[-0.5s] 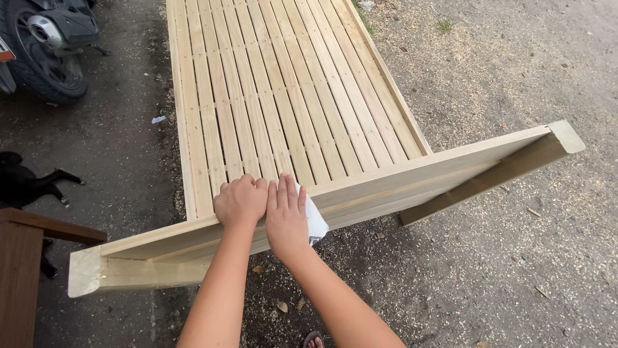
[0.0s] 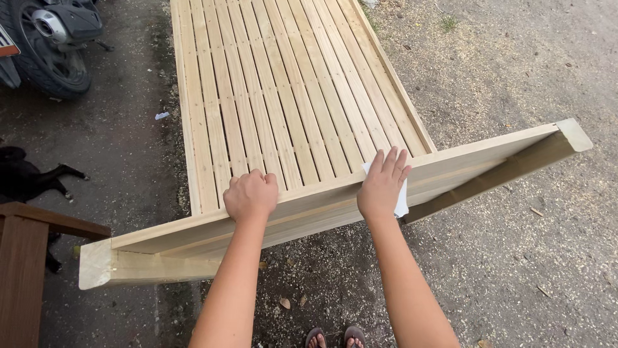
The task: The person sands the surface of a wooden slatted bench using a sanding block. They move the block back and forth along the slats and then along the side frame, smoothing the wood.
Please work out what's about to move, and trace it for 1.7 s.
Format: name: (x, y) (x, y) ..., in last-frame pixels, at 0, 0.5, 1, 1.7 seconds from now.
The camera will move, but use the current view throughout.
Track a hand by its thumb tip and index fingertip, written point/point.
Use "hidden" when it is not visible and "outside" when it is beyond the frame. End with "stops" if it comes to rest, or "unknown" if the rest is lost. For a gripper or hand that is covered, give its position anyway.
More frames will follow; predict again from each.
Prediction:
white sandpaper sheet: (389, 189) (420, 178) (332, 198) (334, 198)
right hand: (373, 180)/(383, 151) (405, 172)/(413, 141) (312, 195)/(305, 166) (317, 197)/(309, 166)

